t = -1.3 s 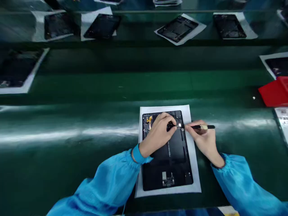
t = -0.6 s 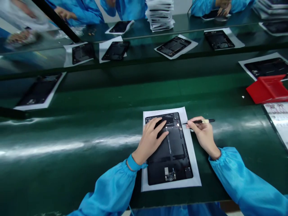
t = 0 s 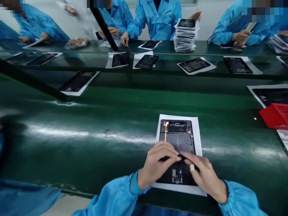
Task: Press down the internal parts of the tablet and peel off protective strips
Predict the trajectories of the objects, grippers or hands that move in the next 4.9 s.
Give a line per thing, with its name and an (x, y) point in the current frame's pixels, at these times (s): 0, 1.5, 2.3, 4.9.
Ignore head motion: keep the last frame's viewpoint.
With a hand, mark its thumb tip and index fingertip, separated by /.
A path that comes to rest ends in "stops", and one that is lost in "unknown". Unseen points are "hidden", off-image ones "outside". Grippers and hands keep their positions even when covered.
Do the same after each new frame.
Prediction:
black tweezers with cream tape band: (192, 166) outside (196, 211) outside
thin white protective strip: hidden (185, 174) (186, 172) outside
left hand: (180, 158)/(178, 159) (180, 193)/(187, 194) (184, 191)/(191, 191) (177, 174)/(184, 177)
right hand: (189, 162)/(181, 153) (201, 206)/(186, 187) (204, 201)/(190, 184) outside

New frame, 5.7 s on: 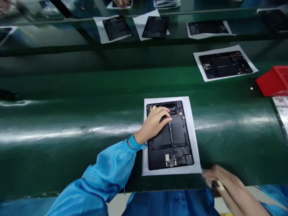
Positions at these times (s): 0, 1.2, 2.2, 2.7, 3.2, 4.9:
opened black tablet on white sheet: (169, 134) (169, 134) (169, 134) (164, 124) (136, 68) (115, 62)
black tweezers with cream tape band: hidden (188, 150) (181, 126) (191, 123) (192, 118) (214, 112)
left hand: (170, 119)/(169, 119) (172, 118)/(170, 118) (139, 147)/(144, 137) (146, 122)/(136, 113) (119, 66)/(110, 60) unknown

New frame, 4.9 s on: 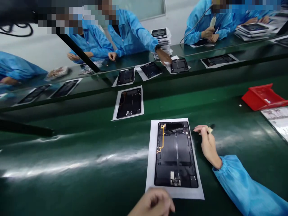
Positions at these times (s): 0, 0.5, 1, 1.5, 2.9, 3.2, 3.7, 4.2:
black tweezers with cream tape band: (208, 130) (203, 136) (203, 135) (204, 135) (205, 135) (207, 134) (211, 147) outside
right hand: (203, 129)/(195, 132) (191, 134)/(192, 135) (191, 134)/(191, 135) (192, 133)/(192, 134) (193, 133)/(193, 135) (194, 132)/(196, 132) (203, 148)/(194, 146) (182, 204)/(168, 195)

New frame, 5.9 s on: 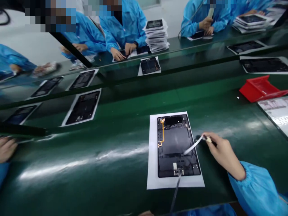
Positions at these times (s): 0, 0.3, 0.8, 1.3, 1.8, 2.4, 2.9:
black tweezers with cream tape band: (208, 139) (227, 131) (197, 148) (193, 156) (193, 156) (186, 139) (193, 167)
thin white protective strip: (194, 145) (223, 124) (229, 124) stops
right hand: (209, 139)/(203, 135) (228, 131)/(225, 126) (197, 145)/(190, 139) (197, 151)/(184, 146) (198, 151)/(185, 146) (189, 137)/(177, 130) (195, 159)/(179, 154)

